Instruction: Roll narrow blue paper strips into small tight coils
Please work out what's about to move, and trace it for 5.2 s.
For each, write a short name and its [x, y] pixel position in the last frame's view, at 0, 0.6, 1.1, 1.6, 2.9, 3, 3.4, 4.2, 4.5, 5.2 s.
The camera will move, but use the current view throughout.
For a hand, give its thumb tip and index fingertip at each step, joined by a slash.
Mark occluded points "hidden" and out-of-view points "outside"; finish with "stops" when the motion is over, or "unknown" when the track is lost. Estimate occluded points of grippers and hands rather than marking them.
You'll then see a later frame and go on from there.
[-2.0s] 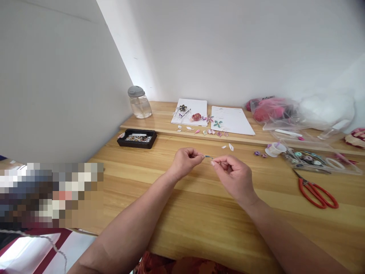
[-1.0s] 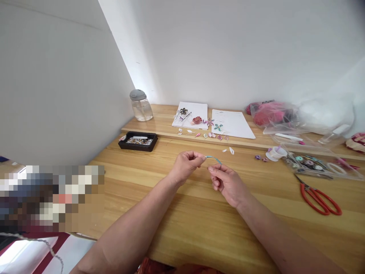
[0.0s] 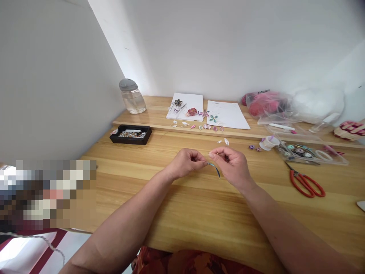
narrow blue paper strip: [215, 167] [206, 145] [213, 161] [217, 157] [212, 149] [209, 146] [207, 154] [216, 155] [209, 146] [208, 145]
left hand: [209, 163]/[204, 165] [200, 145]/[196, 149] [206, 158]/[201, 160] [208, 155]/[204, 158] [205, 148]/[201, 150] [202, 146]/[199, 148] [206, 153]/[201, 157] [208, 153]/[204, 156] [203, 146]/[198, 149] [201, 146]/[197, 151]
right hand: [211, 154]/[211, 155] [203, 158]/[205, 163] [213, 154]/[212, 154] [212, 151]/[213, 154] [208, 156]/[212, 161] [204, 159]/[208, 164] [212, 155]/[213, 158] [210, 153]/[212, 156] [202, 160]/[205, 164] [210, 156]/[210, 159]

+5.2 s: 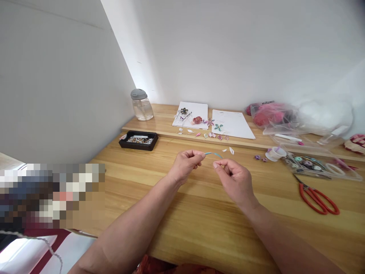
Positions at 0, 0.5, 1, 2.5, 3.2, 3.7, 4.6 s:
narrow blue paper strip: [214, 154] [213, 154] [215, 161] [212, 156] [222, 173] [217, 158] [218, 169]
left hand: [207, 154]/[202, 159] [207, 154]/[202, 158] [211, 159]/[205, 163] [208, 155]/[203, 158] [216, 170]/[211, 173] [210, 157]/[205, 161] [214, 168]/[210, 170]
right hand: [216, 165]/[215, 168] [213, 165]/[214, 169] [222, 162]/[221, 161] [215, 165]/[215, 169] [217, 162]/[216, 163] [210, 166]/[213, 170] [220, 163]/[218, 163]

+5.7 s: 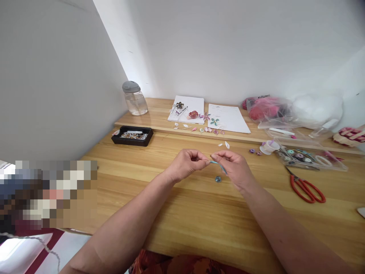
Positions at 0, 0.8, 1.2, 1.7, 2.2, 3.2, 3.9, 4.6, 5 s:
narrow blue paper strip: [219, 164] [219, 163] [218, 163] [207, 151] [219, 165] [208, 146] [216, 157] stops
left hand: [211, 162]/[206, 165] [206, 160]/[207, 163] [211, 160]/[208, 161] [200, 152]/[199, 154] [212, 162]/[209, 163] [201, 147]/[198, 150] [211, 157]/[208, 160] stops
right hand: [212, 155]/[212, 158] [210, 162]/[211, 166] [212, 156]/[214, 159] [204, 161]/[206, 167] [213, 155]/[214, 158] [215, 164]/[214, 165] [207, 162]/[208, 152] [209, 158]/[210, 159] [209, 157]/[211, 159]

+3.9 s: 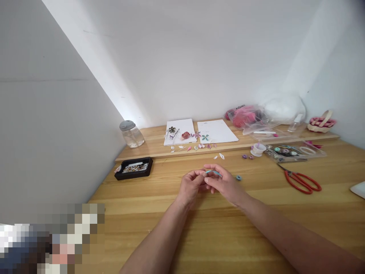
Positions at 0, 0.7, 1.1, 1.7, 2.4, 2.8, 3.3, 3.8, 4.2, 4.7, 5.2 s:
narrow blue paper strip: [212, 172] [213, 172] [214, 172] [212, 171] [184, 153] [178, 153] [198, 161] [203, 163] [186, 157] [176, 156] [172, 155]
small teal spool: [238, 178] [238, 178] [238, 178] [238, 178] [238, 178] [238, 178] [238, 178] hidden hidden hidden [247, 166]
left hand: [208, 173]/[207, 176] [208, 173]/[208, 176] [208, 172]/[208, 176] [206, 171]/[205, 173] [182, 159]/[179, 162] [177, 158]/[175, 161] [193, 164]/[191, 165] [198, 167]/[196, 168] [186, 161]/[183, 163] [178, 158]/[176, 161] [171, 158]/[170, 160]
right hand: [205, 179]/[205, 168] [207, 173]/[208, 174] [206, 173]/[209, 174] [206, 173]/[209, 176] [212, 175]/[212, 177] [226, 168]/[225, 169] [215, 174]/[212, 161] [220, 172]/[214, 162] [236, 167]/[231, 168] [244, 166]/[238, 167] [247, 167]/[243, 166]

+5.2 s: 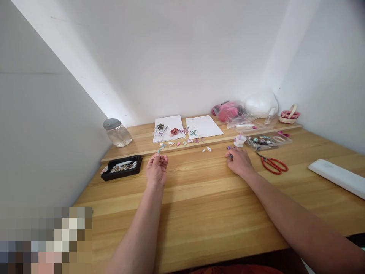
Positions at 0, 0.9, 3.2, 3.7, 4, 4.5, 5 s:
narrow blue paper strip: [160, 150] [159, 149] [185, 155] [182, 151] [185, 153] [192, 160] [194, 163]
left hand: [160, 153]/[158, 156] [159, 152]/[157, 155] [181, 157]/[179, 160] [177, 156]/[176, 159] [179, 156]/[179, 159] [187, 161]/[187, 163] [189, 161]/[189, 164]

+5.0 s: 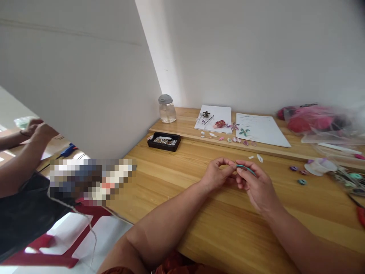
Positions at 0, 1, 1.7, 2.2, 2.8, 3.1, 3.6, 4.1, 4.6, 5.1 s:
left hand: [242, 163]/[235, 166] [235, 161]/[232, 164] [234, 161]/[234, 168] [233, 161]/[233, 166] [238, 167]/[236, 169] [236, 163]/[234, 169] [235, 160]/[233, 167] [234, 160]/[232, 167] [235, 160]/[233, 167] [239, 165]/[236, 169]
right hand: [236, 168]/[238, 163] [241, 164]/[242, 169] [239, 165]/[241, 170] [240, 165]/[241, 170] [239, 165]/[241, 170] [239, 164]/[243, 170] [238, 165]/[242, 171] [239, 164]/[241, 170] [239, 165]/[240, 170] [240, 164]/[244, 170]

